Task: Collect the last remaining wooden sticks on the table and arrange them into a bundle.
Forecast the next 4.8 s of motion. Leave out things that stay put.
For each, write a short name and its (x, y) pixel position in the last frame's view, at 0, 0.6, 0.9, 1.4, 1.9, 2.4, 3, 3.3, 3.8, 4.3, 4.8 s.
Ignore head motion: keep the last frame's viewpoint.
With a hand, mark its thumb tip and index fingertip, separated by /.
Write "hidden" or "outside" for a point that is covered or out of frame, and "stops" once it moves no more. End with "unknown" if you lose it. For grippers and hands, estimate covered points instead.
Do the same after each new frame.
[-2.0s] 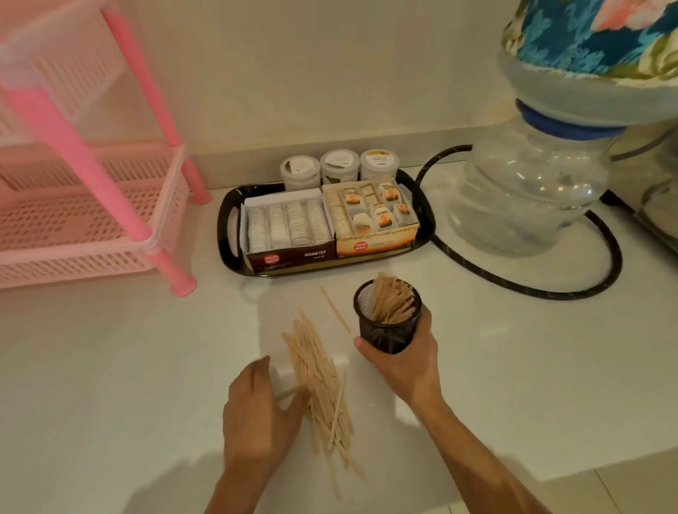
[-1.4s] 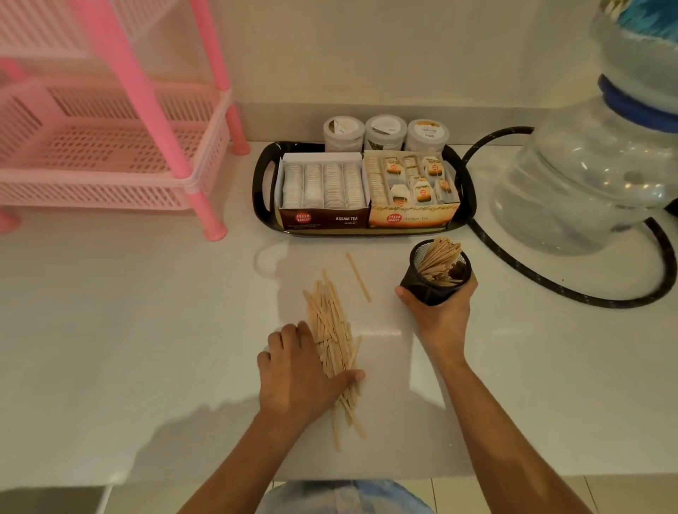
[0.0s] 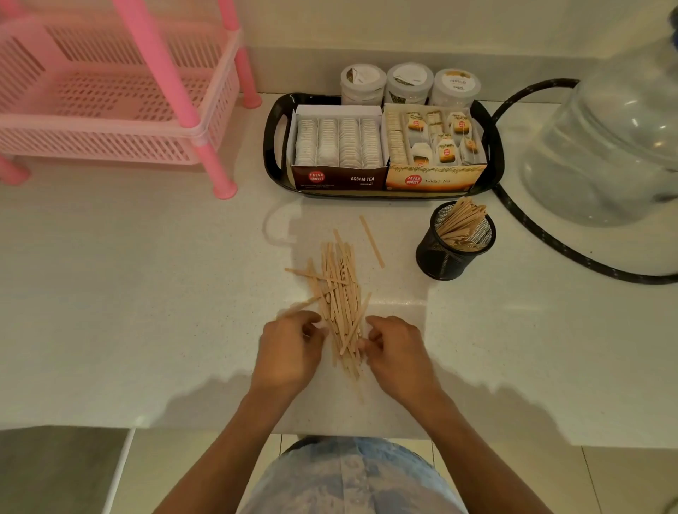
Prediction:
bundle of wooden sticks: (343, 306) (342, 309) (343, 309) (342, 305) (351, 305) (367, 300) (379, 293) (377, 291) (373, 293) (360, 293) (363, 296)
left hand: (320, 324)/(319, 313) (311, 312)/(317, 309) (325, 323)/(326, 315) (324, 309)/(323, 301) (346, 307)/(348, 301) (364, 298)/(364, 293) (383, 296)/(384, 288) (380, 293)/(364, 275) (380, 288)/(346, 266) (374, 282)/(351, 244) (369, 248)/(371, 260)
right hand: (356, 336)/(358, 337) (349, 317)/(352, 323) (353, 318)/(353, 318) (344, 308)/(352, 316) (347, 304)/(343, 294) (363, 306)/(348, 304) (377, 299)/(363, 289) (377, 301)/(363, 289) (378, 295)/(361, 281) (366, 294)/(342, 277) (365, 288)/(342, 299)

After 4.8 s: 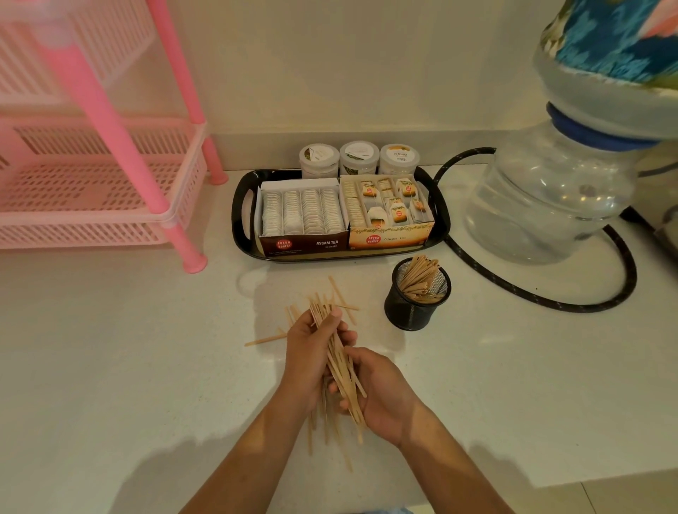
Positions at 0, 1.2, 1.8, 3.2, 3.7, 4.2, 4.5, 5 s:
bundle of wooden sticks: (338, 358) (373, 345) (344, 336) (328, 374) (332, 379) (365, 322) (363, 310) (367, 324)
left hand: (338, 310)/(342, 320) (346, 351)/(340, 298) (342, 378)/(355, 311) (341, 302)/(344, 316) (342, 287)/(348, 329) (284, 319)/(320, 323) (294, 334)/(336, 332) (311, 328)/(346, 321)
right hand: (339, 350)/(317, 364) (364, 330)/(350, 327) (342, 323)/(318, 331) (323, 333)/(306, 364) (325, 334)/(316, 372) (373, 275)/(358, 310) (366, 265)/(351, 297) (343, 295)/(343, 312)

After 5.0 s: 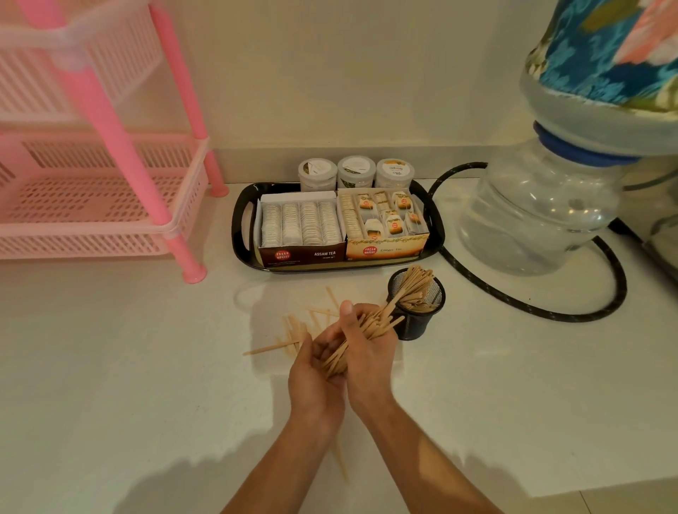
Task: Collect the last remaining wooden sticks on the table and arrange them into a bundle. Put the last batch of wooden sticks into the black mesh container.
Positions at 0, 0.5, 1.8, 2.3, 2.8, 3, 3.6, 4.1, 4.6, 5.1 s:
bundle of wooden sticks: (363, 333) (423, 318) (426, 289) (410, 288) hidden hidden hidden hidden hidden hidden
bundle of wooden sticks: (299, 338) (299, 338) (299, 338) (299, 338) (299, 338) (299, 338) (299, 338) (305, 373) (305, 372) (307, 367)
left hand: (308, 336)/(343, 330) (369, 330)/(376, 318) (434, 320)/(408, 271) (429, 319)/(411, 271) (305, 344)/(298, 320) (272, 358)/(273, 341) (266, 356)/(274, 369) (289, 369)/(290, 362) (296, 382)/(287, 365) (314, 361)/(317, 359)
right hand: (340, 304)/(339, 321) (437, 276)/(414, 305) (432, 266)/(438, 254) (418, 274)/(420, 256) (404, 328)/(415, 306) (361, 351)/(366, 327) (346, 333)/(343, 327) (333, 360)/(331, 370) (326, 359)/(331, 370) (320, 354)/(318, 369)

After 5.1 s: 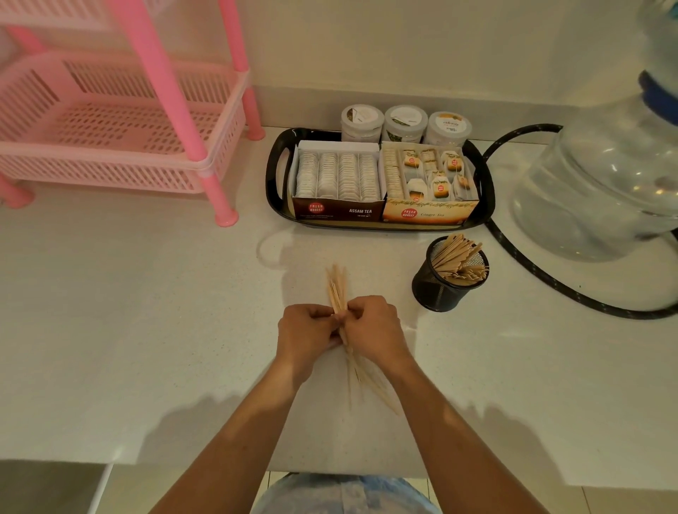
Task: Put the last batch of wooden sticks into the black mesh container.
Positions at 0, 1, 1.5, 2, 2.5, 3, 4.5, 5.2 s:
bundle of wooden sticks: (343, 326) (361, 312) (375, 296) (376, 281) (359, 315) (355, 321) (373, 294) (499, 260)
left hand: (338, 319)/(342, 318) (355, 303)/(350, 292) (341, 298)/(336, 286) (340, 273)/(318, 255) (342, 253)/(328, 243) (332, 253)/(344, 266) (322, 284)/(361, 277) (364, 303)/(360, 287)
right hand: (345, 313)/(341, 327) (355, 306)/(345, 295) (372, 289)/(360, 281) (372, 272)/(356, 260) (352, 308)/(338, 314) (350, 289)/(333, 304) (374, 258)/(351, 286) (532, 221)/(496, 242)

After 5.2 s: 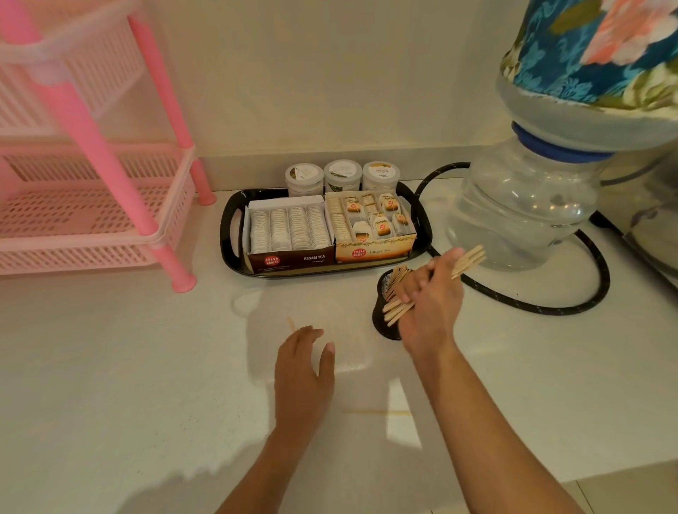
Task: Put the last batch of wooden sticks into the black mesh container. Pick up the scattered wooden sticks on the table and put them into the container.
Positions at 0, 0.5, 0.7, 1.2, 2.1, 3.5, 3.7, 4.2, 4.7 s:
bundle of wooden sticks: (432, 285) (420, 266) (402, 286) hidden hidden hidden hidden hidden hidden
small bunch of a few wooden sticks: hidden hidden hidden hidden (309, 352) (312, 372) (316, 366) (353, 342) (412, 288)
left hand: (328, 345)/(322, 330) (324, 354)/(305, 329) (323, 354)/(304, 329) (316, 353)/(309, 330) (300, 371)/(299, 381) (302, 376)/(305, 396) (310, 367)/(319, 380) (353, 344)/(357, 344) (384, 290)/(381, 280)
right hand: (452, 248)/(427, 270) (417, 230)/(405, 244) (406, 238)/(409, 237) (420, 307)/(421, 297) (373, 390)/(370, 394) (315, 368)/(314, 355) (317, 365)/(313, 362) (351, 345)/(348, 343) (409, 288)/(407, 287)

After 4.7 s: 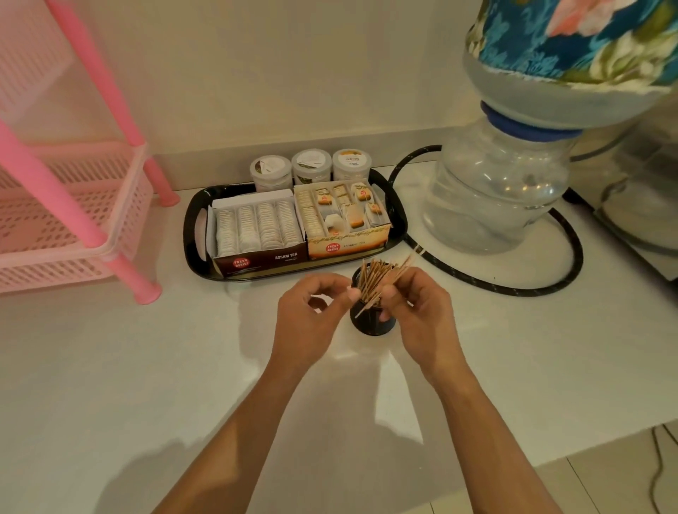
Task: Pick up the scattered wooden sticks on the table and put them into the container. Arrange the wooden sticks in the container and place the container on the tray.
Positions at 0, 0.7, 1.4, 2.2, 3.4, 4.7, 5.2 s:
black mesh container: (376, 300) (376, 298) (389, 301) (326, 354) (329, 350) (261, 313) (216, 180)
left hand: (356, 290)/(351, 279) (386, 317)/(351, 254) (396, 330)/(364, 271) (304, 318)/(303, 291) (246, 346)/(252, 331) (292, 341)/(227, 278) (246, 201)/(181, 145)
right hand: (381, 286)/(378, 285) (373, 286)/(380, 262) (355, 319)/(398, 278) (291, 380)/(329, 314) (295, 373)/(343, 313) (330, 307)/(350, 283) (336, 298)/(353, 276)

